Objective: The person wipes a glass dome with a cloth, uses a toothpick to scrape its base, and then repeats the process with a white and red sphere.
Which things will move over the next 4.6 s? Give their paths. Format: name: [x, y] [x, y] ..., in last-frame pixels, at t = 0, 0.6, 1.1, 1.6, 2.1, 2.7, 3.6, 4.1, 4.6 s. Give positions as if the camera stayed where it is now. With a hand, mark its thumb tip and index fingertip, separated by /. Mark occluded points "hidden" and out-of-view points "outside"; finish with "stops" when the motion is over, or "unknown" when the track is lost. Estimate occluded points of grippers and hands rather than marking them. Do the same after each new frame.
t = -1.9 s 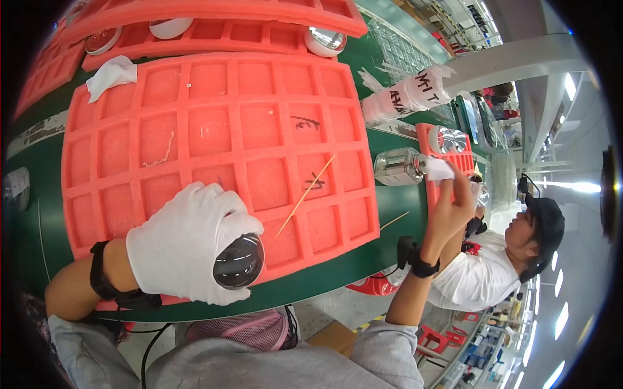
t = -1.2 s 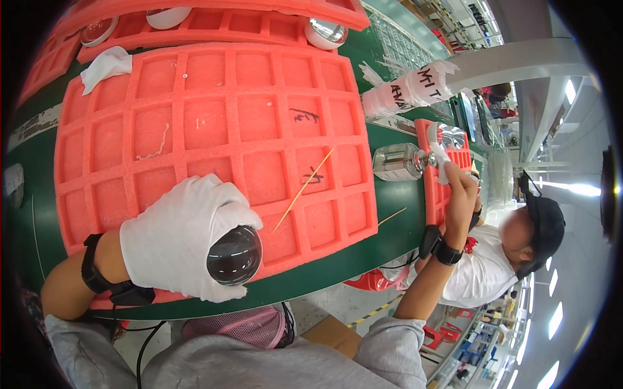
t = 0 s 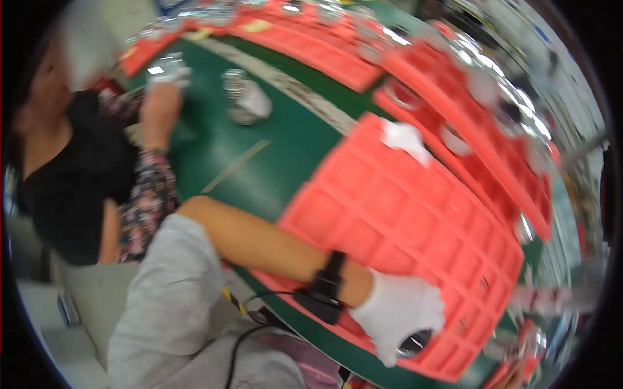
glass dome sphere with white base: [414, 340] [406, 333] [402, 337] [398, 331] [391, 333] [399, 327] stops
small white wiping cloth: hidden hidden hidden [473, 376] [384, 342] [375, 341] [397, 328] [361, 335] [381, 336]
left hand: [386, 350]/[420, 329] [367, 341]/[415, 328] [377, 342]/[416, 332] [368, 353]/[427, 325] [378, 345]/[424, 327] [381, 349]/[428, 314] [392, 344]/[431, 313] [384, 347]/[425, 311] [386, 345]/[424, 313]
right hand: [510, 363]/[524, 349] [511, 350]/[527, 337] [508, 355]/[521, 345] [471, 385]/[481, 366] [322, 384]/[392, 348] [308, 368]/[386, 342] [348, 357]/[400, 327] [310, 371]/[370, 342] [323, 373]/[369, 344]

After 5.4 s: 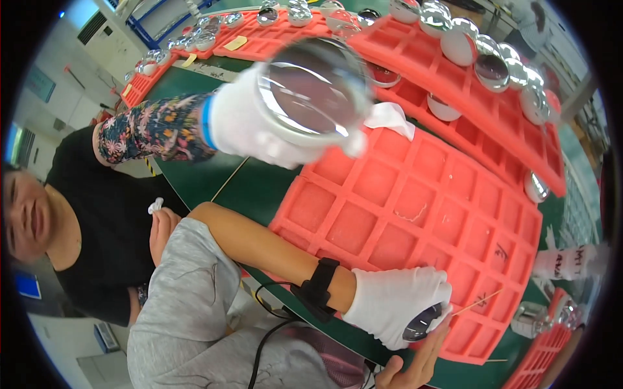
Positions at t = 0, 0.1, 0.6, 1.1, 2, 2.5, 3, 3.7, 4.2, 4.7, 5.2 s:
glass dome sphere with white base: [422, 320] [423, 315] [423, 317] [432, 329] [446, 376] hidden hidden [441, 339] [410, 315] [407, 314] [407, 307]
small white wiping cloth: [441, 317] [423, 327] [460, 307] hidden hidden hidden hidden hidden [461, 317] [394, 330] [378, 318]
left hand: [412, 329]/[425, 312] [415, 327]/[430, 309] [421, 329]/[464, 274] [481, 305]/[528, 210] [576, 272]/[566, 257] [530, 268]/[513, 312] [524, 300]/[511, 348] [459, 373]/[474, 344] [387, 338]/[443, 304] [389, 344]/[438, 306] [391, 332]/[432, 299]
right hand: [402, 347]/[438, 320] [378, 357]/[418, 327] [455, 329]/[520, 289] [411, 303]/[492, 224] [397, 340]/[508, 245] [427, 363]/[494, 323] [415, 360]/[440, 338] [470, 335]/[503, 323] [465, 331]/[476, 326] [375, 352]/[394, 337] [360, 348]/[388, 329]

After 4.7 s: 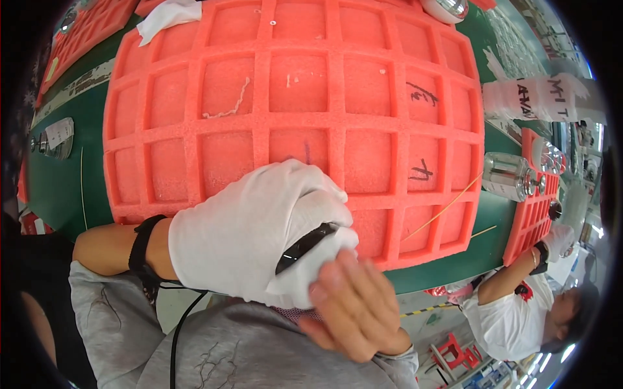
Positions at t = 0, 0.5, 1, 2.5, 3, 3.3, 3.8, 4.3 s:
glass dome sphere with white base: [308, 252] [298, 245] [295, 237] [310, 255] [314, 258] [311, 271] [314, 263] [303, 265]
small white wiping cloth: [313, 269] [286, 261] [292, 261] [358, 231] [380, 204] stops
long wooden toothpick: [444, 210] [444, 210] [444, 210] [444, 210] [461, 206] [458, 256] [469, 254] [415, 232]
left hand: [309, 295]/[349, 223] [302, 280]/[332, 218] [297, 275]/[321, 214] [317, 287]/[345, 234] [310, 293]/[352, 224] [312, 289]/[362, 248] [308, 283]/[359, 252] [304, 279]/[345, 244]
right hand: [300, 310]/[310, 286] [277, 314]/[294, 279] [292, 330]/[319, 283] [372, 299]/[383, 222] [463, 217]/[476, 191] [472, 256]/[474, 230] [452, 244]/[438, 243] [420, 234]/[379, 242]

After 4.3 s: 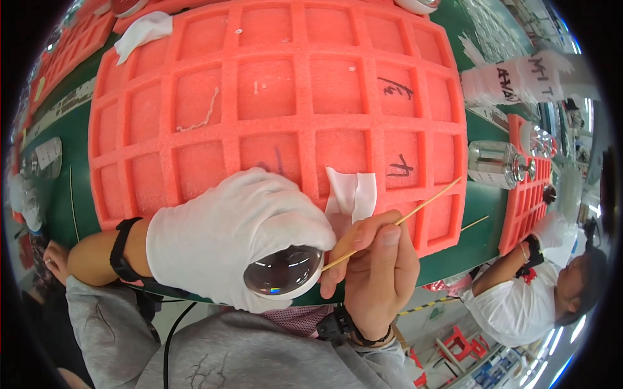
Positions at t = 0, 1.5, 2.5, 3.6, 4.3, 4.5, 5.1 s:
glass dome sphere with white base: [284, 265] [275, 278] [274, 264] [266, 262] stops
long wooden toothpick: [394, 225] [410, 243] [364, 277] [340, 240] [335, 257] [356, 241] [352, 250]
left hand: [288, 279]/[322, 241] [286, 284]/[304, 262] [277, 292]/[319, 241] [270, 298]/[303, 246] [270, 308]/[296, 257] [270, 301]/[293, 256] [271, 301]/[290, 260]
right hand: [397, 226]/[356, 237] [390, 262]/[367, 249] [353, 290]/[344, 275] [309, 277]/[338, 285] [311, 281]/[346, 291] [309, 276]/[352, 282] [303, 276]/[354, 296]

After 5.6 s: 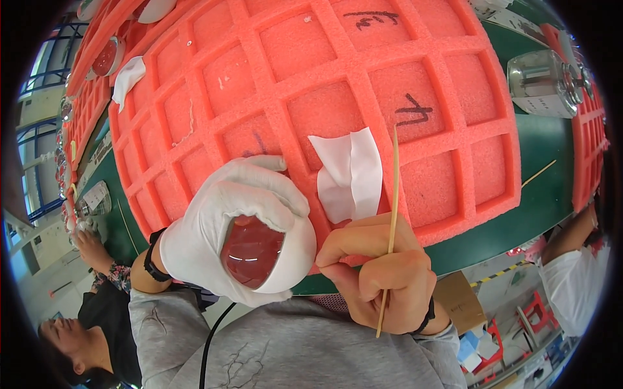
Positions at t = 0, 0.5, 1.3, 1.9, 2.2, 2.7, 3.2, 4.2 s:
glass dome sphere with white base: [266, 251] [266, 251] [291, 258] [303, 256] [287, 257] [295, 268] [296, 271] [302, 274]
long wooden toothpick: [392, 234] [387, 242] [428, 261] [422, 326] [365, 343] [356, 347] [355, 337] [323, 338]
left hand: [278, 298]/[286, 236] [282, 298]/[288, 241] [292, 285]/[321, 222] [311, 248]/[314, 201] [305, 297]/[315, 216] [312, 287]/[325, 232] [312, 285]/[324, 236] [313, 289]/[325, 242]
right hand: [322, 261]/[367, 284] [310, 272]/[363, 296] [399, 305]/[386, 285] [413, 316]/[418, 262] [353, 312]/[345, 288] [339, 314]/[337, 288] [336, 298]/[342, 267] [322, 283]/[324, 262]

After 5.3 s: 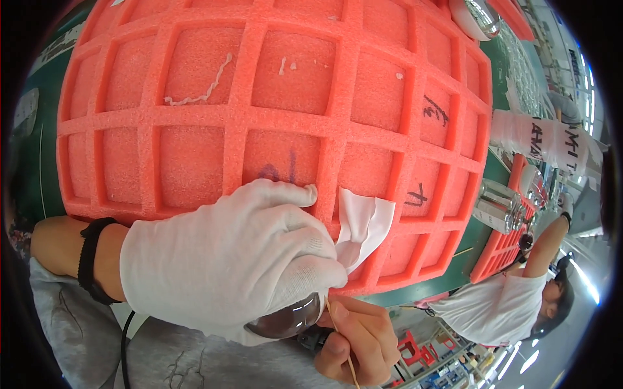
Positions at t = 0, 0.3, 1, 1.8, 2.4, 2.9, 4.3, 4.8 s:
long wooden toothpick: [348, 357] [345, 361] [345, 364] [338, 364] [335, 362] [343, 363] stops
left hand: [281, 319]/[326, 273] [282, 320]/[326, 277] [289, 316]/[315, 284] [285, 316]/[321, 278] [285, 307]/[340, 264] [278, 317]/[333, 266] [277, 314]/[329, 267] [277, 305]/[338, 270]
right hand: [329, 322]/[340, 300] [326, 331]/[334, 308] [321, 329]/[329, 308] [317, 319]/[326, 299] [316, 313]/[324, 292] [319, 325]/[328, 308] [324, 327]/[325, 308] [310, 324]/[316, 304]

